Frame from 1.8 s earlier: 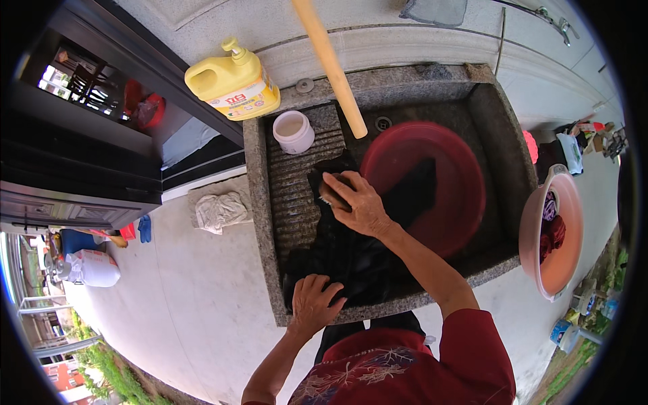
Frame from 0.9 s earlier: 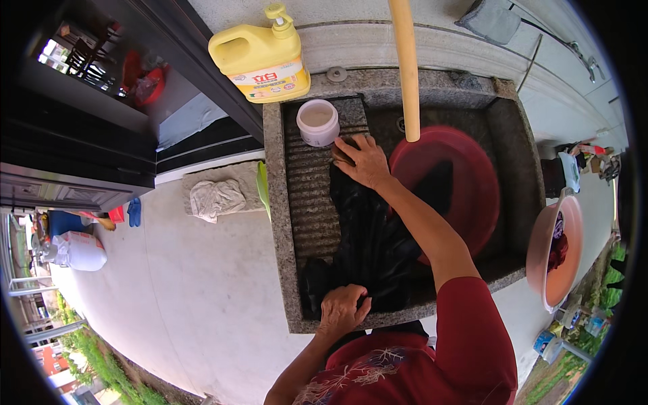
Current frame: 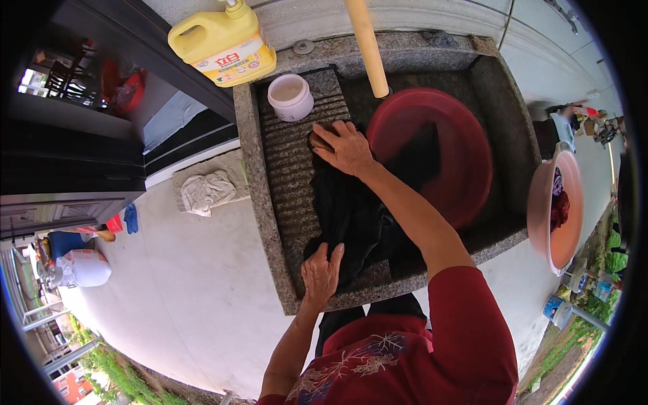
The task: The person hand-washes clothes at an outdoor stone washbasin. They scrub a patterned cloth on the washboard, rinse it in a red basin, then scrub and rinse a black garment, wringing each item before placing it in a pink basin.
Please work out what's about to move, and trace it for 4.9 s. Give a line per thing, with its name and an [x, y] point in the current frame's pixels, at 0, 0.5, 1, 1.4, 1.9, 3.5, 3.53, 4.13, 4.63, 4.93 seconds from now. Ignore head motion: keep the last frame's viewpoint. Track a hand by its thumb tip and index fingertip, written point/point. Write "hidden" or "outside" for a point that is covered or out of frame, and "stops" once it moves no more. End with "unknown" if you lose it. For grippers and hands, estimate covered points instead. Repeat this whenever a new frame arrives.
black trousers: [352, 215] [344, 202] [345, 199] [347, 191] [344, 205] [327, 188] [326, 190] [337, 218] [333, 229] [333, 221]
wooden scrub brush: [324, 141] [371, 136] [380, 153] [341, 123] [382, 154] [318, 232] [311, 234] [303, 147] [315, 135] [410, 164]
left hand: [335, 248]/[326, 257] [304, 234]/[307, 247] [309, 222]/[283, 212] [337, 236]/[326, 217] [305, 219]/[298, 218] [356, 274]/[344, 262] [355, 275]/[344, 265] [352, 279]/[342, 279] [343, 294]/[331, 297] [339, 291]/[332, 280]
right hand: [318, 158]/[313, 133] [362, 143]/[375, 120] [378, 155]/[383, 133] [335, 135]/[335, 112] [380, 154]/[380, 135] [321, 239]/[306, 221] [315, 235]/[301, 218] [307, 167]/[293, 148] [313, 153]/[306, 128] [405, 172]/[405, 152]

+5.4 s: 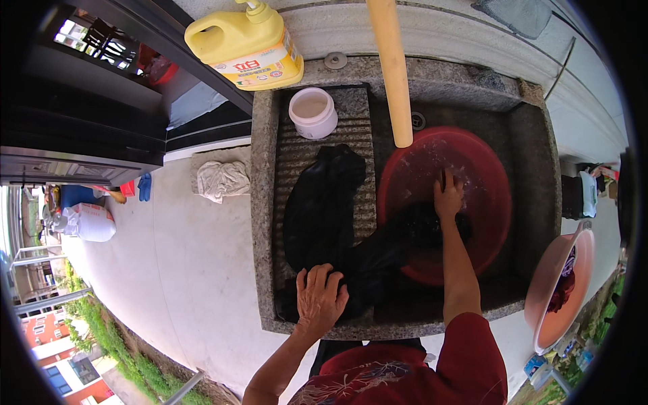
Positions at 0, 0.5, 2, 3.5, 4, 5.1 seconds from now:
black trousers: [336, 238] [334, 267] [351, 279] [343, 252] [339, 261] [343, 254]
wooden scrub brush: [446, 185] [321, 197] [432, 215] [323, 165] [330, 191] [383, 216]
left hand: [346, 291]/[340, 277] [359, 313]/[352, 312] [282, 298]/[279, 304] [335, 298]/[326, 297] [322, 292]/[315, 294] [340, 233]/[331, 225]
right hand: [433, 184]/[442, 173] [328, 211]/[318, 188] [417, 213]/[401, 164] [322, 185]/[317, 160] [331, 203]/[331, 176] [372, 219]/[376, 191]

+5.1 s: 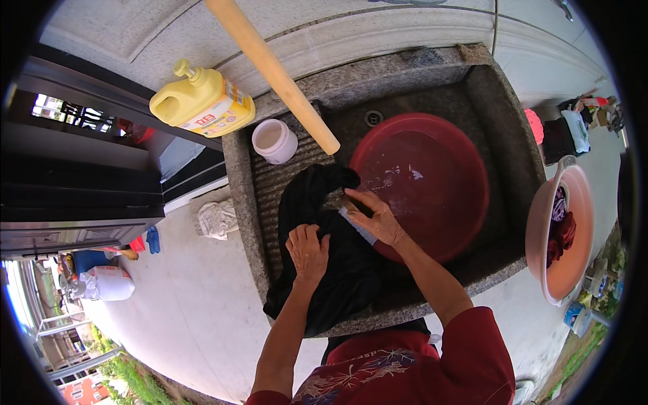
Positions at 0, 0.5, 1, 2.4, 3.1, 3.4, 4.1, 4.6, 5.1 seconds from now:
black trousers: [334, 255] [325, 264] [328, 256] [321, 279] [327, 245] [325, 256] [311, 262] [315, 265] [318, 257]
wooden scrub brush: [354, 213] [332, 192] [422, 175] [386, 200] stops
left hand: [327, 237]/[318, 232] [339, 298]/[326, 306] [321, 295]/[307, 297] [281, 253]/[282, 257] [317, 203]/[300, 188] [294, 222]/[301, 231] [313, 250]/[312, 252] [311, 250]/[311, 249] [319, 213]/[311, 202]
right hand: [353, 218]/[352, 192] [330, 216]/[326, 191] [415, 176]/[430, 161] [355, 256]/[350, 240] [396, 175]/[389, 187] [316, 211]/[320, 200] [315, 247]/[320, 246] [316, 251]/[318, 239] [324, 211]/[336, 197]

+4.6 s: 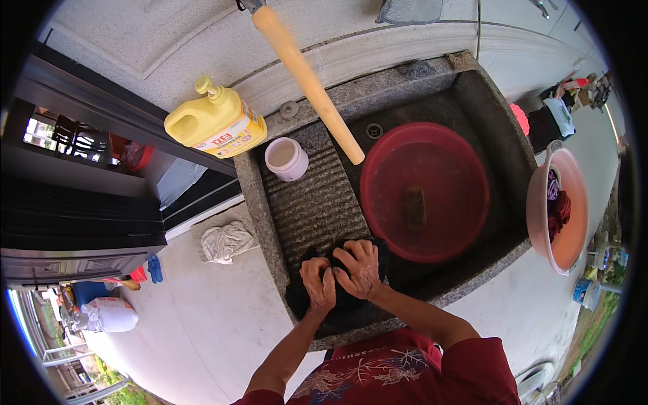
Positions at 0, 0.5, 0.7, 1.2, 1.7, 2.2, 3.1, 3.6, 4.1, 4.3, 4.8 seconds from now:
black trousers: [336, 275] [336, 268] [336, 271] [345, 264] [341, 263] [352, 261] [343, 260] [344, 244] [343, 285] [345, 287] [344, 267]
wooden scrub brush: [415, 208] [415, 208] [415, 208] [415, 208] [399, 187] [306, 182] [277, 195] stops
left hand: [331, 262]/[330, 261] [332, 225]/[321, 217] [340, 278]/[333, 271] [318, 227]/[319, 238] [314, 241]/[316, 245] [320, 237]/[320, 241] [365, 269]/[349, 257] [322, 213]/[305, 207] [360, 293]/[343, 283] [336, 258]/[328, 262] [345, 277]/[328, 262]
right hand: [336, 262]/[337, 250] [338, 223]/[346, 209] [340, 284]/[344, 266] [331, 219]/[338, 210] [394, 214]/[392, 187] [314, 213]/[305, 185] [367, 233]/[354, 238] [395, 192]/[391, 208] [353, 299]/[353, 285] [331, 250]/[338, 250] [331, 257]/[325, 240]

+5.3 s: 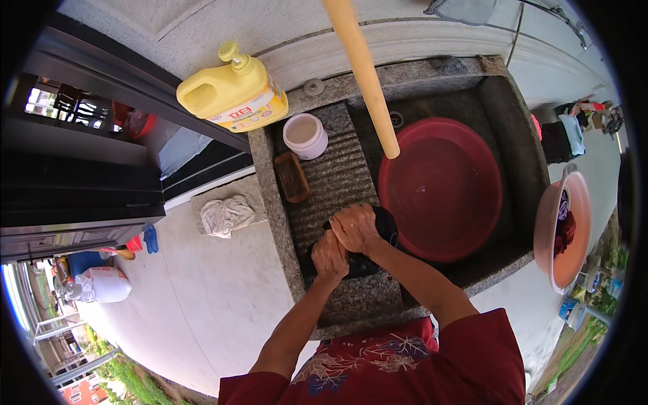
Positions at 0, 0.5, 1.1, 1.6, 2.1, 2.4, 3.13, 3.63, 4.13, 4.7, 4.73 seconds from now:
black trousers: [356, 248] [353, 261] [355, 247] [352, 270] [360, 264] [356, 233] [358, 262] [372, 218] [465, 204] [465, 193] [458, 195]
left hand: [343, 237]/[334, 234] [340, 245]/[343, 233] [337, 214]/[333, 214] [354, 268]/[348, 265] [343, 221]/[338, 230] [340, 205]/[328, 202] [364, 269]/[345, 239] [335, 198]/[361, 198] [389, 200]/[392, 203] [408, 197]/[405, 179] [410, 190]/[408, 170]
right hand: [331, 221]/[338, 223] [347, 244]/[351, 224] [345, 210]/[351, 208] [354, 277]/[357, 259] [344, 230]/[354, 229] [348, 197]/[355, 190] [349, 249]/[361, 241] [428, 175]/[417, 178] [524, 177]/[517, 177] [488, 147]/[491, 140] [481, 149]/[487, 141]

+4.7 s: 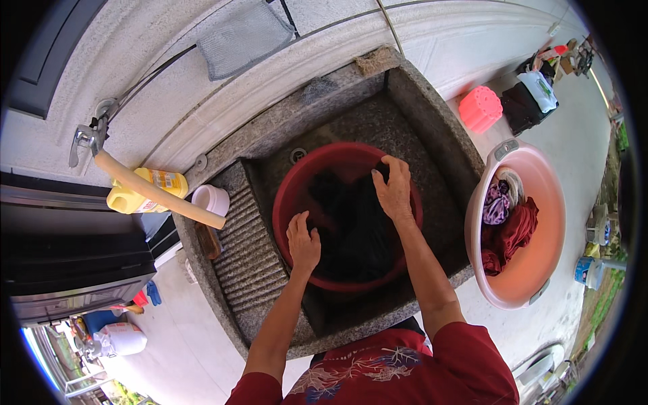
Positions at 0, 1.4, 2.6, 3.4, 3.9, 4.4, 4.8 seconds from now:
black trousers: [354, 228] [349, 246] [353, 236] [348, 238] [352, 235] [351, 349] outside
left hand: [315, 230]/[307, 212] [353, 255]/[329, 249] [299, 216]/[280, 200] [316, 229]/[301, 223] [326, 247]/[311, 238] [209, 280]/[195, 255] [85, 316]/[68, 274]
right hand: [374, 171]/[383, 157] [353, 214]/[362, 195] [409, 232]/[426, 218] [373, 197]/[378, 186] [400, 222]/[404, 213] [587, 293]/[602, 258] unknown

